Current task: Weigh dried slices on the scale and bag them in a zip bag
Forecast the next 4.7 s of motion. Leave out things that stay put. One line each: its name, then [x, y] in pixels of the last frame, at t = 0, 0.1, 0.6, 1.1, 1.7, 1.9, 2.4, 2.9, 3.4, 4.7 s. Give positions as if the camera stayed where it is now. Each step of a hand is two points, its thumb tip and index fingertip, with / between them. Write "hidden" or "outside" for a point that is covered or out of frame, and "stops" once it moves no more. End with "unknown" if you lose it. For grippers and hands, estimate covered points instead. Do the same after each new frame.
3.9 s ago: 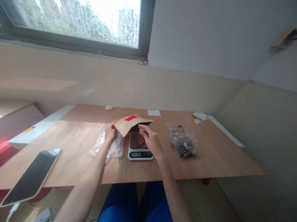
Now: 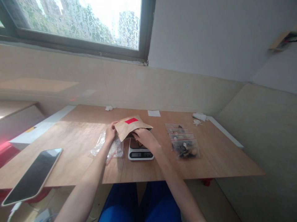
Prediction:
brown kraft paper pouch: [131, 126] [131, 126] [131, 125] [127, 111] stops
right hand: [133, 132]/[130, 132] [134, 133]/[131, 132] [142, 130]/[136, 127] [150, 127]/[148, 126] [138, 128]/[136, 127] [144, 127]/[143, 127] [156, 139]/[155, 139] [149, 139]/[152, 136] [137, 141]/[135, 139] [147, 149]/[144, 148]

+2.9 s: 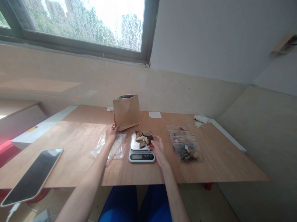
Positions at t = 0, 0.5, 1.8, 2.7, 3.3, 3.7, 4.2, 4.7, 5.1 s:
clear zip bag with red seal: hidden hidden hidden [116, 148] [116, 148] [113, 153] [114, 149] [122, 151] [124, 150]
stack of empty clear zip bags: [108, 147] [108, 147] [108, 147] [108, 147] [108, 147] [106, 152] [104, 152] stops
left hand: [120, 124]/[118, 124] [120, 124]/[118, 125] [120, 124]/[119, 125] [119, 124]/[116, 124] [110, 126]/[113, 130] [118, 135]/[117, 139] [117, 154]/[114, 160] [126, 151]/[121, 159] [111, 147]/[111, 154]
right hand: [151, 140]/[153, 137] [138, 142]/[135, 141] [148, 151]/[145, 150] [159, 154]/[154, 152] [164, 152]/[160, 151] [163, 152]/[160, 151] [161, 153]/[157, 153] [131, 148]/[131, 151] [142, 141]/[142, 147]

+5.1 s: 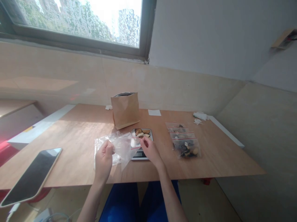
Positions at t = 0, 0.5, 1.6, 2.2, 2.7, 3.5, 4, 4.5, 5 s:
clear zip bag with red seal: [123, 148] [124, 141] [127, 142] [127, 142] [123, 142] [126, 143] [128, 147] [124, 146] [125, 146]
bunch of dried slices: [143, 134] [143, 134] [140, 134] [138, 137] [139, 137] [140, 133] [130, 146] [124, 150] [126, 150]
left hand: [111, 145]/[110, 153] [119, 136]/[119, 142] [125, 137]/[126, 142] [124, 139]/[125, 144] [118, 139]/[120, 144] [123, 139]/[124, 145] [123, 139]/[125, 144] [120, 140]/[121, 145] [121, 140]/[122, 146]
right hand: [141, 139]/[141, 145] [146, 144]/[145, 138] [140, 130]/[139, 128] [132, 135]/[131, 131] [136, 143]/[135, 136] [135, 132]/[137, 134] [123, 133]/[126, 136] [135, 135]/[133, 131] [130, 132]/[129, 132]

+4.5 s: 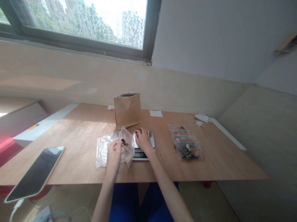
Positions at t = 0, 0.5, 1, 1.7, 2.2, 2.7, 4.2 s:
clear zip bag with red seal: [126, 146] [128, 147] [127, 147] [129, 149] [126, 145] [135, 145] [144, 155]
bunch of dried slices: [127, 150] [128, 150] [128, 148] [130, 149] [127, 146] [138, 150] [144, 159]
left hand: [122, 141]/[123, 145] [124, 141]/[125, 147] [121, 141]/[122, 146] [126, 141]/[126, 146] [119, 142]/[118, 144] [122, 141]/[120, 139] [131, 143]/[133, 142]
right hand: [137, 135]/[135, 132] [133, 133]/[132, 132] [146, 136]/[144, 131] [132, 133]/[132, 132] [134, 140]/[135, 132] [147, 142]/[140, 139] [163, 144]/[157, 143]

